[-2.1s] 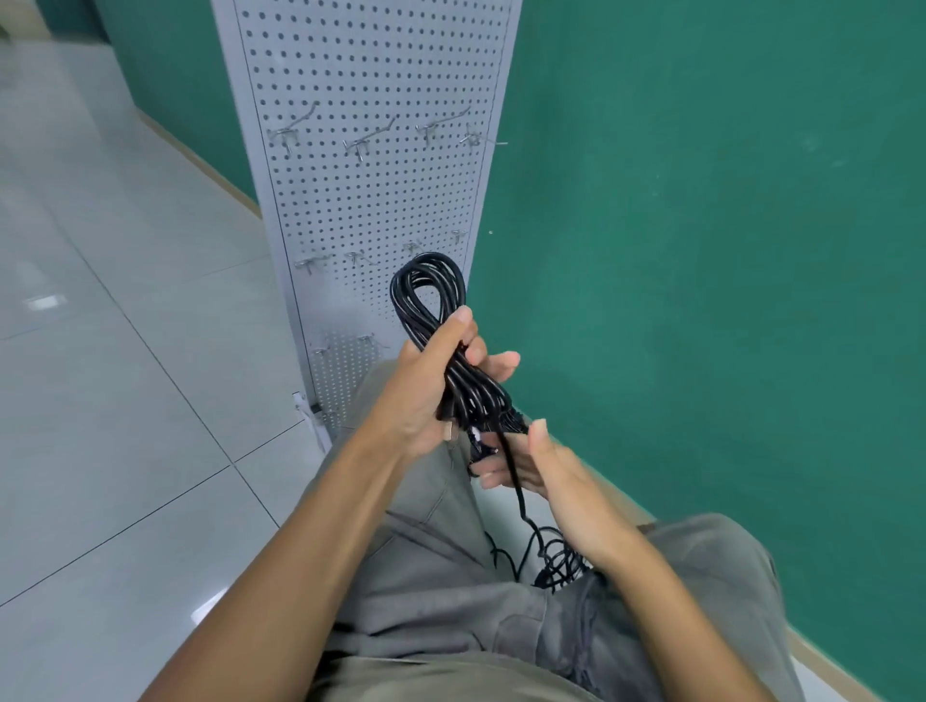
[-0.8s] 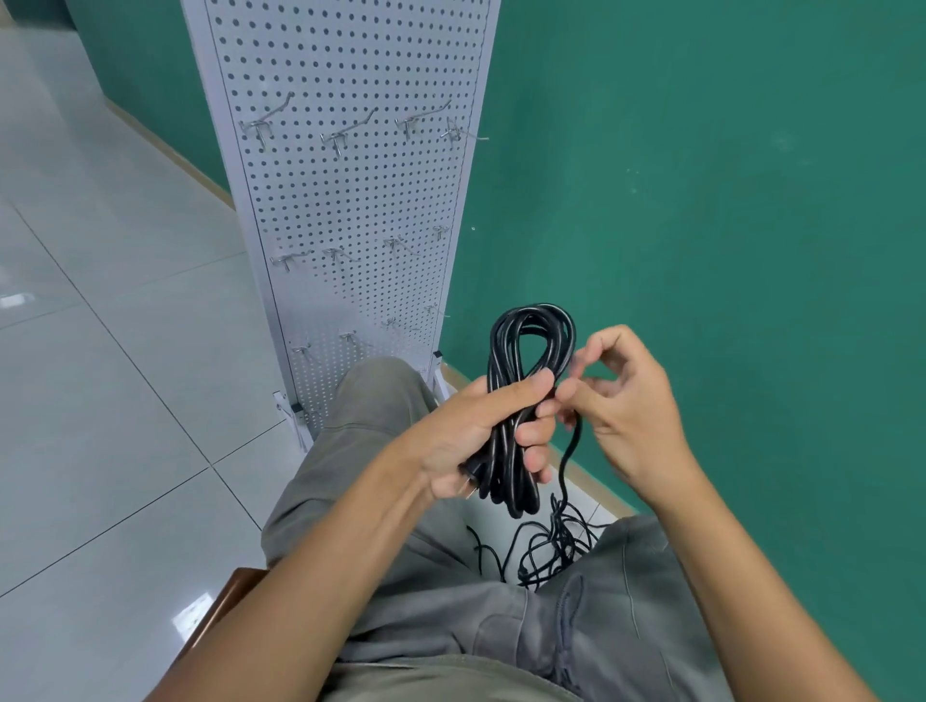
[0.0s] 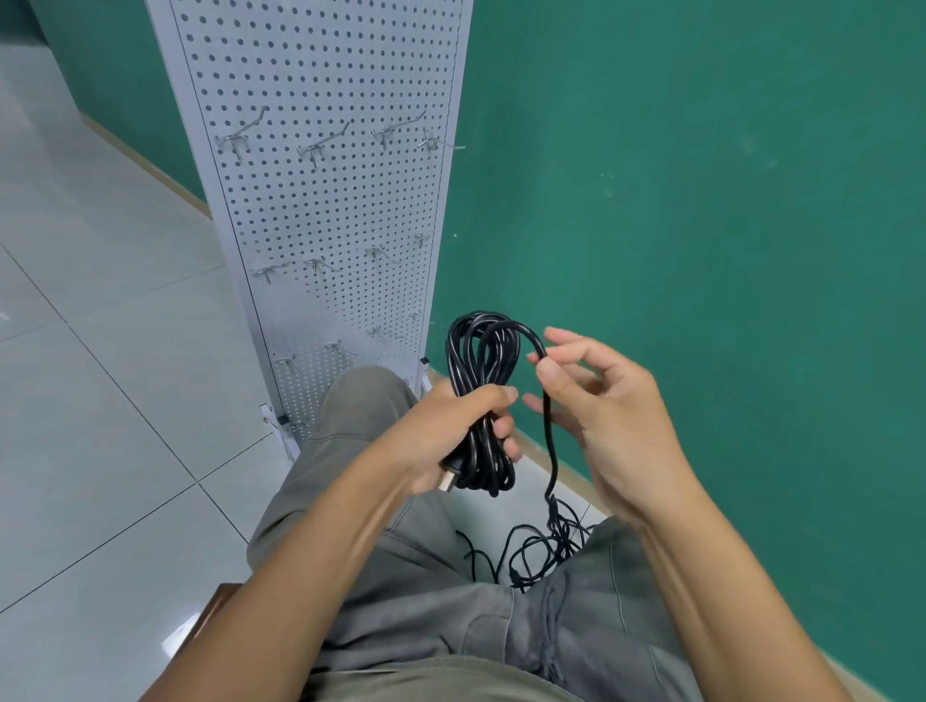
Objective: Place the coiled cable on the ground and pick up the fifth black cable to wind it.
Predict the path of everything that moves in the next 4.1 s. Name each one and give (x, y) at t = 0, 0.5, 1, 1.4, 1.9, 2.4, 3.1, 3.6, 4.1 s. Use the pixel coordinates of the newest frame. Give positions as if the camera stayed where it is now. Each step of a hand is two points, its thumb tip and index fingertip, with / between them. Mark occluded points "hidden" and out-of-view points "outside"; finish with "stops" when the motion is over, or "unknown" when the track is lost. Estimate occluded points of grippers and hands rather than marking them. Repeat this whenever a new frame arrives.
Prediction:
thick black power cable: (482, 401) (489, 389) (455, 378) (385, 348) (401, 364) (493, 400) (459, 388) (488, 406) (492, 388)
left hand: (517, 398)/(507, 414) (518, 383)/(536, 390) (484, 346)/(504, 388) (396, 312)/(404, 338) (416, 331)/(426, 371) (511, 363)/(528, 410) (495, 370)/(474, 390) (522, 406)/(518, 415) (519, 392)/(541, 387)
right hand: (537, 362)/(539, 371) (518, 355)/(517, 352) (539, 333)/(481, 365) (486, 439)/(457, 462) (488, 428)/(452, 411) (516, 388)/(540, 370) (537, 437)/(533, 432) (538, 365)/(535, 366) (527, 338)/(530, 333)

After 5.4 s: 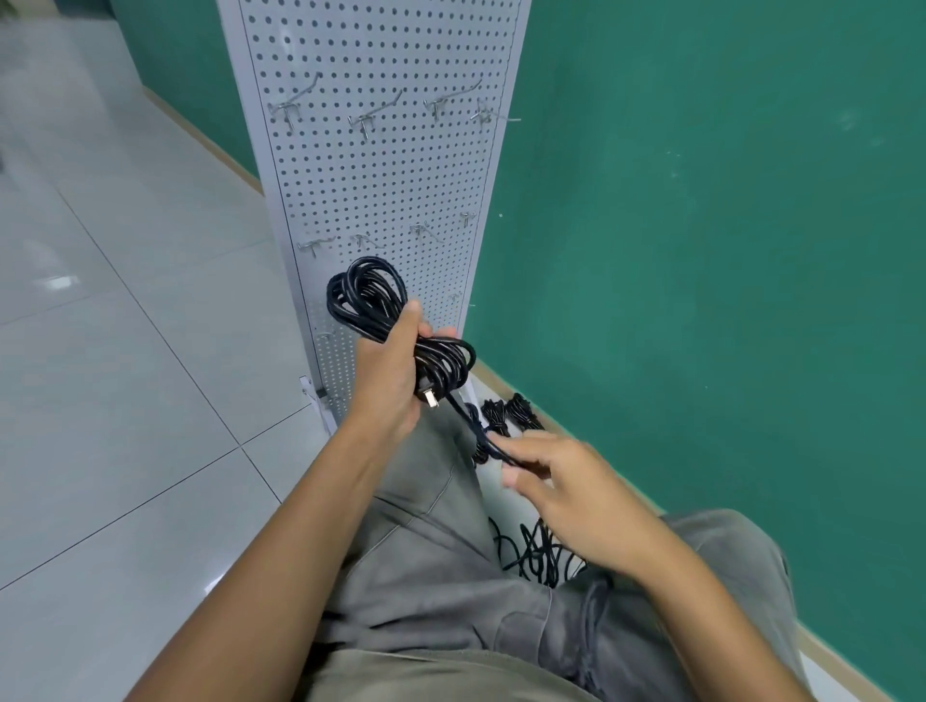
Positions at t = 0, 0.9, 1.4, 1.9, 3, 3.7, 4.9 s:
thick black power cable: (405, 333) (530, 404) (502, 378) (529, 390) (466, 351) (472, 357) (506, 380)
left hand: (420, 302)/(428, 329) (568, 391)/(567, 405) (547, 382)/(539, 372) (565, 387)/(578, 385) (493, 318)/(494, 347) (502, 332)/(502, 367) (538, 382)/(527, 391)
right hand: (502, 465)/(480, 435) (564, 386)/(591, 377) (577, 431)/(574, 422) (580, 337)/(563, 334) (547, 395)/(489, 418) (521, 405)/(484, 388) (610, 393)/(604, 402)

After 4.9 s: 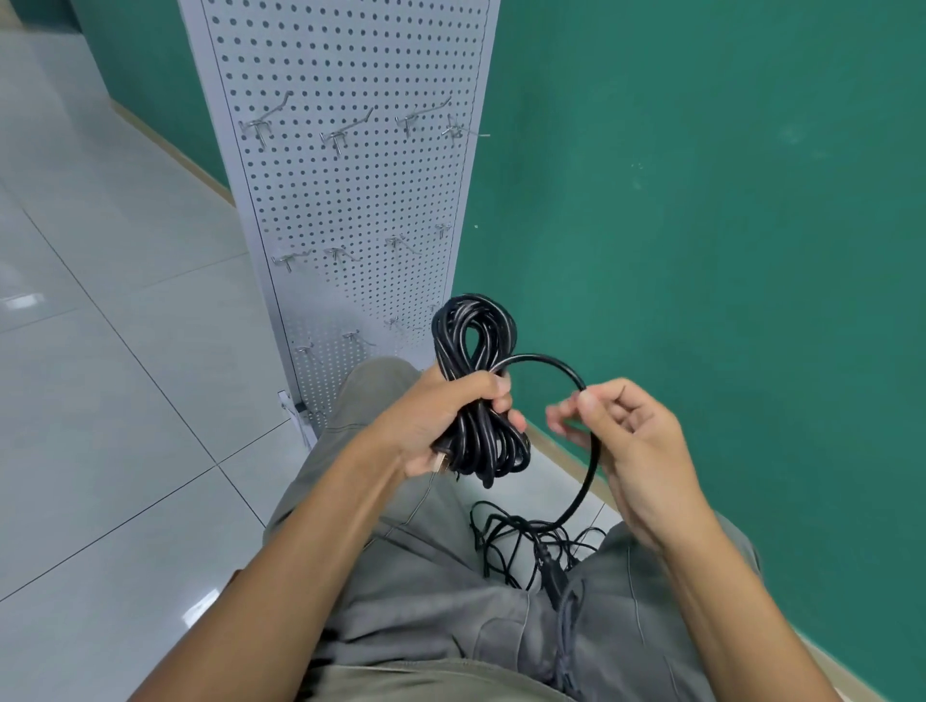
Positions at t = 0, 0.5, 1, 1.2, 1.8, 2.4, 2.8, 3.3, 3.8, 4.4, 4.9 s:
thick black power cable: (479, 388) (505, 405) (503, 407) (462, 373) (395, 341) (366, 335) (456, 373) (465, 373) (470, 365) (469, 385) (508, 405)
left hand: (511, 389)/(499, 398) (538, 412)/(545, 411) (545, 417)/(537, 415) (498, 362)/(497, 375) (435, 329)/(433, 342) (403, 317)/(400, 331) (488, 343)/(484, 370) (479, 330)/(496, 367) (510, 365)/(510, 376) (513, 399)/(509, 389) (553, 416)/(547, 402)
right hand: (579, 398)/(574, 406) (536, 319)/(524, 343) (536, 305)/(529, 299) (549, 359)/(491, 366) (501, 441)/(486, 430) (522, 346)/(515, 364) (502, 339)/(508, 342) (486, 361)/(525, 337) (513, 353)/(517, 344) (559, 353)/(555, 358) (513, 308)/(500, 345)

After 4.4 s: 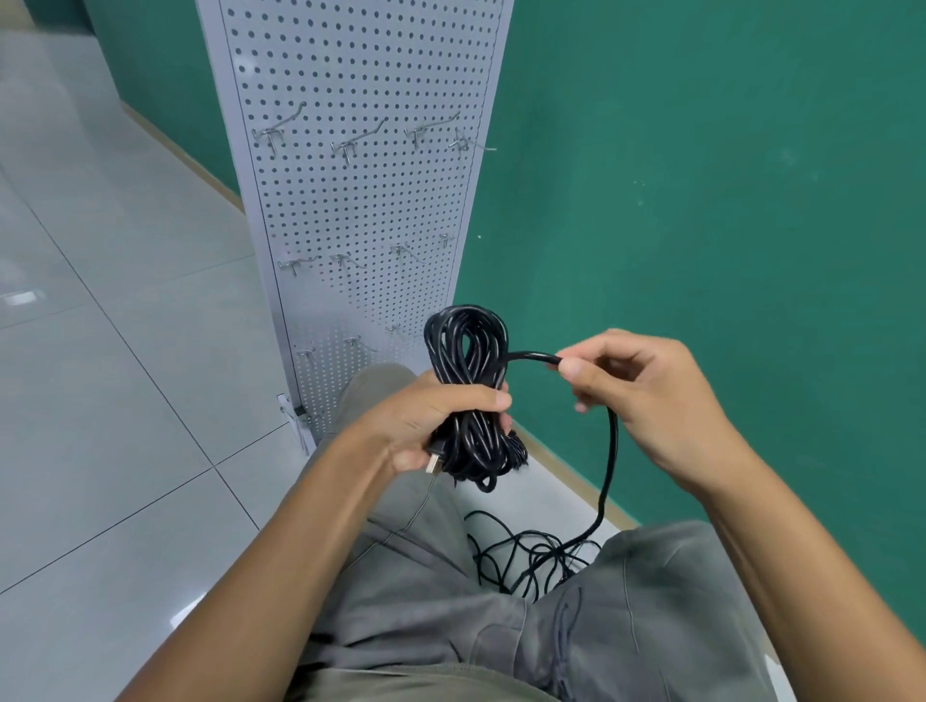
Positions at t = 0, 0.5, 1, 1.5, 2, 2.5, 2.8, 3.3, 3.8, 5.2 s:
thick black power cable: (472, 394) (509, 414) (486, 396) (393, 359) (468, 413) (500, 410) (501, 403) (485, 400) (481, 395) (565, 443)
left hand: (514, 408)/(510, 398) (553, 426)/(547, 412) (527, 393)/(519, 398) (439, 361)/(430, 363) (507, 408)/(496, 415) (527, 382)/(530, 412) (536, 387)/(540, 399) (518, 373)/(526, 389) (516, 372)/(515, 389) (629, 427)/(617, 465)
right hand: (561, 365)/(556, 369) (517, 320)/(503, 355) (538, 310)/(511, 313) (537, 420)/(527, 413) (527, 336)/(538, 321) (559, 305)/(575, 296) (543, 327)/(557, 314) (569, 334)/(572, 326) (609, 339)/(624, 337) (455, 339)/(469, 322)

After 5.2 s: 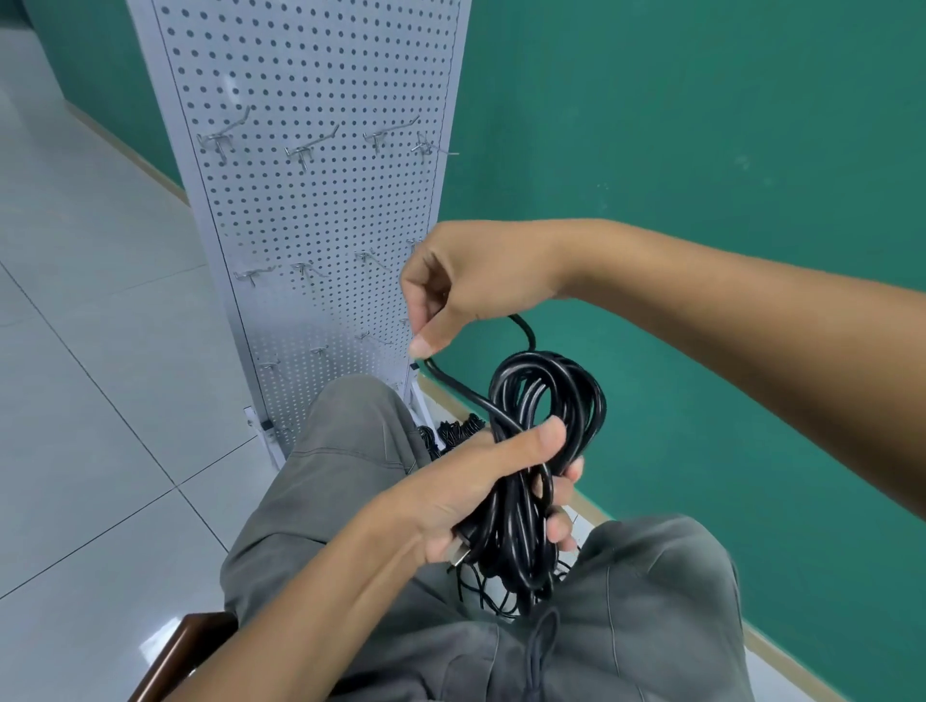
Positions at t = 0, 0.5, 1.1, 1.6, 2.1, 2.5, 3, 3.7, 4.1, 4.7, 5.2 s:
thick black power cable: (530, 463) (524, 450) (501, 433) (494, 428) (513, 453) (532, 468) (540, 469) (533, 469) (525, 469) (538, 454) (497, 437)
left hand: (591, 450)/(583, 483) (571, 450)/(588, 477) (530, 387)/(578, 401) (558, 434)/(526, 439) (559, 460)/(576, 458) (570, 479)/(593, 482) (572, 470)/(610, 491) (583, 472)/(579, 485) (573, 466)/(558, 487) (585, 475)/(583, 469) (541, 426)/(540, 434)
right hand: (414, 357)/(429, 338) (478, 357)/(489, 410) (541, 434)/(522, 405) (517, 411)/(552, 442) (545, 385)/(531, 365) (543, 414)/(529, 409) (542, 389)/(512, 390) (484, 398)/(513, 395) (486, 404)/(505, 399) (490, 370)/(498, 380) (533, 397)/(525, 454)

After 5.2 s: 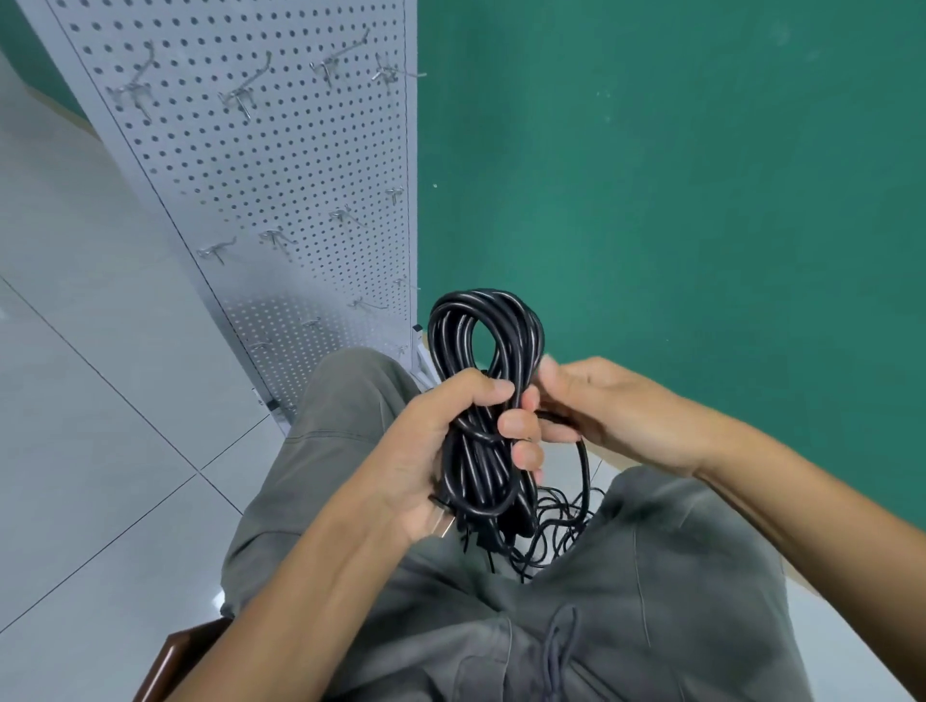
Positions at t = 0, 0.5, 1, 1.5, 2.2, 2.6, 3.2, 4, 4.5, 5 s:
thick black power cable: (486, 415) (476, 407) (431, 393) (420, 401) (444, 407) (449, 413) (430, 408) (462, 433) (545, 468) (480, 395)
left hand: (533, 403)/(537, 408) (513, 365)/(519, 389) (481, 364)/(463, 387) (466, 360)/(461, 388) (494, 386)/(495, 404) (494, 391)/(488, 405) (475, 390)/(455, 401) (511, 430)/(494, 438) (583, 502)/(554, 480) (527, 397)/(520, 394)
right hand: (527, 361)/(523, 430) (533, 391)/(519, 404) (591, 382)/(579, 390) (565, 403)/(529, 421) (492, 401)/(490, 417) (518, 407)/(520, 426) (530, 396)/(524, 411) (509, 356)/(531, 375) (491, 371)/(495, 362) (532, 283)/(461, 372)

